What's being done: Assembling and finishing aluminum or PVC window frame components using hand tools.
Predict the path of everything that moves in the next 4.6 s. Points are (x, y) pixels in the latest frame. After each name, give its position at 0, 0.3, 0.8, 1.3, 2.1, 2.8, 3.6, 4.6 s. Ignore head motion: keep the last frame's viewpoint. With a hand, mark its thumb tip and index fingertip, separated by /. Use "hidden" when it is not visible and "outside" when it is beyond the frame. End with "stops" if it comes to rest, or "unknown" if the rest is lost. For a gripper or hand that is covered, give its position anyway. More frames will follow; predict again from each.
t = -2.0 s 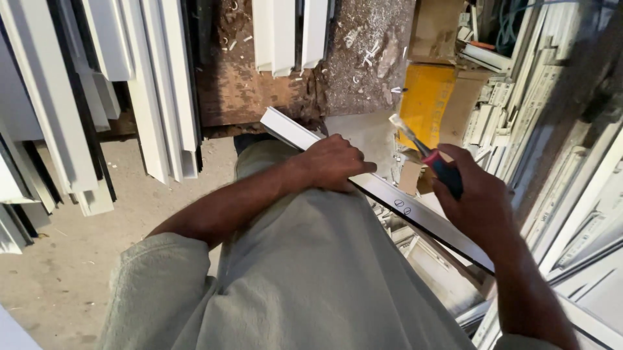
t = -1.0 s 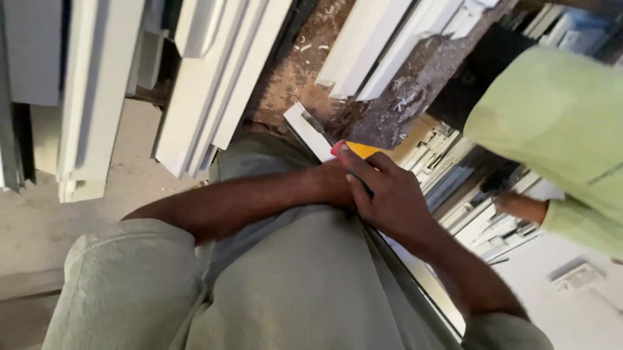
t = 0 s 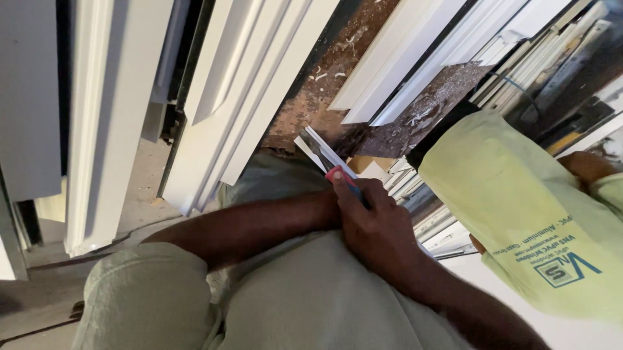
white PVC strip with black gasket: (328, 154) (329, 165) (326, 167) (327, 169) (319, 178) (322, 183) (321, 187) (332, 170)
chisel with red and teal handle: (335, 174) (331, 175) (346, 188) (342, 188) (335, 185) (339, 177) (322, 171) (335, 178)
left hand: (399, 218)/(398, 221) (409, 220)/(408, 221) (375, 217)/(376, 215) (395, 232)/(396, 227) (393, 238)/(387, 234) (405, 236)/(404, 239) (384, 221)/(391, 226) (355, 224)/(361, 228)
right hand: (349, 212)/(339, 174) (340, 208)/(333, 176) (354, 228)/(349, 192) (359, 237)/(343, 188) (343, 222)/(337, 187) (346, 213)/(338, 181) (331, 203)/(323, 172) (353, 227)/(333, 179)

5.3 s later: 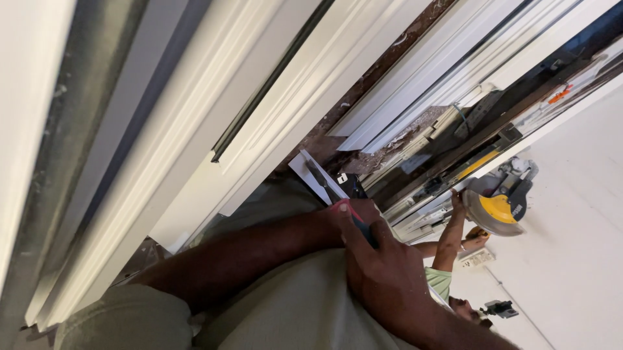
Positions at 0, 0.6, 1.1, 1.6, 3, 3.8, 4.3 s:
white PVC strip with black gasket: (312, 181) (310, 187) (309, 189) (302, 187) (317, 177) (318, 182) (317, 183)
left hand: (334, 252)/(336, 254) (334, 256)/(335, 257) (374, 245)/(373, 245) (365, 241)/(363, 241) (359, 222)/(363, 220) (345, 214)/(345, 216) (337, 208)/(337, 212)
right hand: (351, 254)/(343, 210) (345, 238)/(342, 202) (347, 227)/(344, 200) (339, 230)/(336, 203) (351, 252)/(340, 206) (355, 249)/(345, 210) (353, 238)/(346, 205)

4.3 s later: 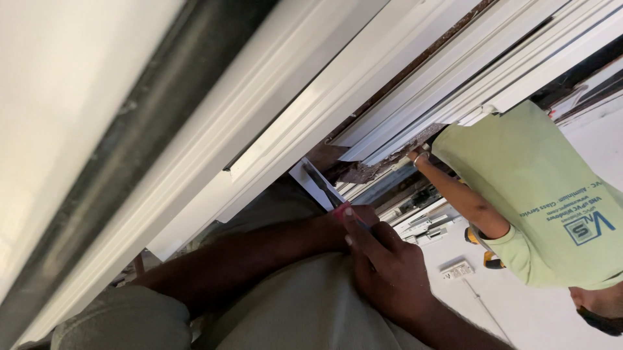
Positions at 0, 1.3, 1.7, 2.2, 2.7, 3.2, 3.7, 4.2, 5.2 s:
white PVC strip with black gasket: (313, 188) (313, 173) (317, 174) (321, 175) (318, 177) (313, 182) (306, 183) (315, 174) (319, 172)
chisel with red and teal handle: (343, 209) (339, 209) (341, 208) (340, 202) (339, 198) (340, 197) (329, 197) (347, 204) (337, 207)
left hand: (333, 214)/(331, 218) (359, 223)/(357, 224) (367, 230)/(368, 229) (362, 230)/(363, 229) (339, 215)/(341, 215) (371, 230)/(371, 231) (372, 228)/(372, 228) (383, 240)/(393, 227) (380, 230)/(384, 223)
right hand: (353, 245)/(348, 211) (348, 251)/(347, 213) (354, 256)/(345, 216) (351, 248)/(346, 209) (347, 233)/(344, 200) (347, 229)/(342, 198) (338, 232)/(331, 199) (364, 240)/(363, 215) (351, 249)/(344, 206)

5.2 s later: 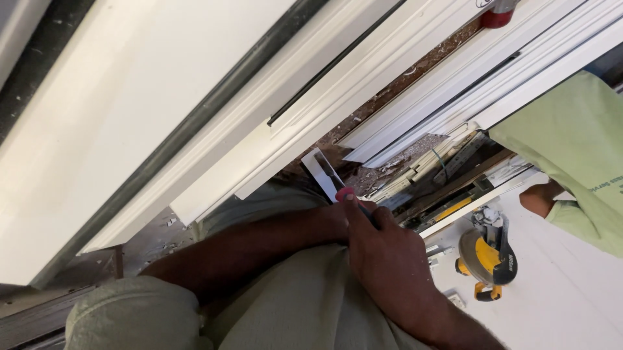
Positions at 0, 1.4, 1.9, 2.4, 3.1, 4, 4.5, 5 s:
white PVC strip with black gasket: (323, 181) (360, 257) (332, 247) (320, 258) (328, 323) (372, 284) (352, 287) (327, 291)
chisel with red and teal handle: (346, 194) (398, 213) (352, 234) (349, 261) (314, 265) (365, 286) hidden hidden
left hand: (377, 238)/(381, 232) (368, 239)/(356, 232) (321, 232)/(329, 231) (343, 326)/(370, 305) outside outside (310, 287)/(342, 300) (302, 282)/(310, 276)
right hand: (356, 233)/(352, 194) (374, 232)/(392, 221) (336, 250)/(347, 245) (335, 274)/(341, 261) (315, 283)/(309, 257) (379, 285)/(379, 284) unknown

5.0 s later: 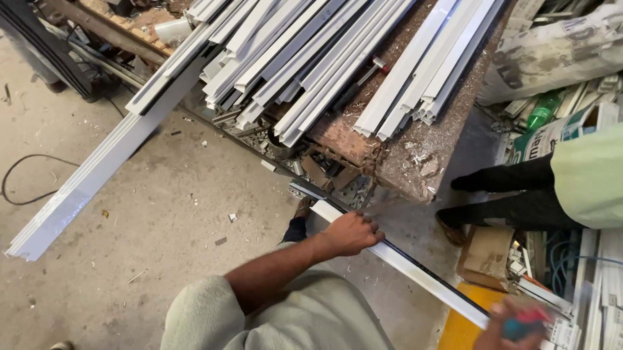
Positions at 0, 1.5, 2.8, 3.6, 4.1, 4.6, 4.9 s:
white PVC strip with black gasket: (414, 270) (391, 214) hidden hidden (389, 201) (398, 211) (365, 204)
chisel with red and teal handle: hidden (403, 199) (394, 192) (397, 180) (356, 124) (350, 123) (349, 125)
left hand: (367, 237)/(374, 233) (370, 199)/(375, 197) unknown

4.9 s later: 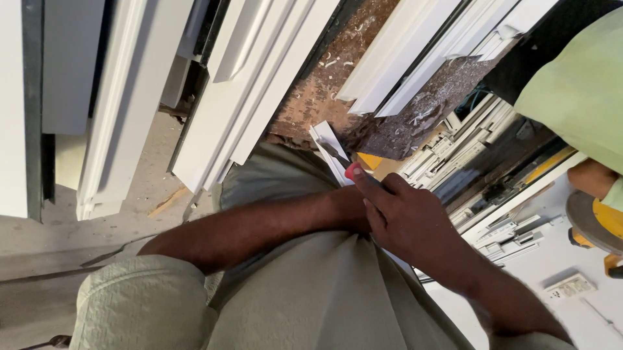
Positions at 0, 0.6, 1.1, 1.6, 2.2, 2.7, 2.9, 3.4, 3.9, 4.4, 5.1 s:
chisel with red and teal handle: (353, 170) (343, 165) (340, 164) (339, 173) (339, 169) (340, 165) (337, 164) (326, 173) (340, 166) (339, 165) (326, 161)
left hand: (389, 221)/(404, 214) (392, 222)/(407, 213) (397, 222)/(408, 214) (395, 222)/(403, 220) (394, 235)/(396, 239) (397, 235)/(399, 233) (400, 230)/(406, 226) (383, 238)/(392, 231) (388, 234)/(397, 228) (395, 235)/(403, 229) (400, 234)/(412, 228)
right hand: (367, 205)/(355, 168) (358, 196)/(343, 162) (356, 201)/(337, 162) (353, 214)/(342, 177) (351, 200)/(340, 170) (352, 196)/(341, 167) (349, 193)/(339, 164) (335, 209)/(328, 174) (350, 213)/(342, 170) (348, 198)/(341, 165) (334, 189)/(327, 161)

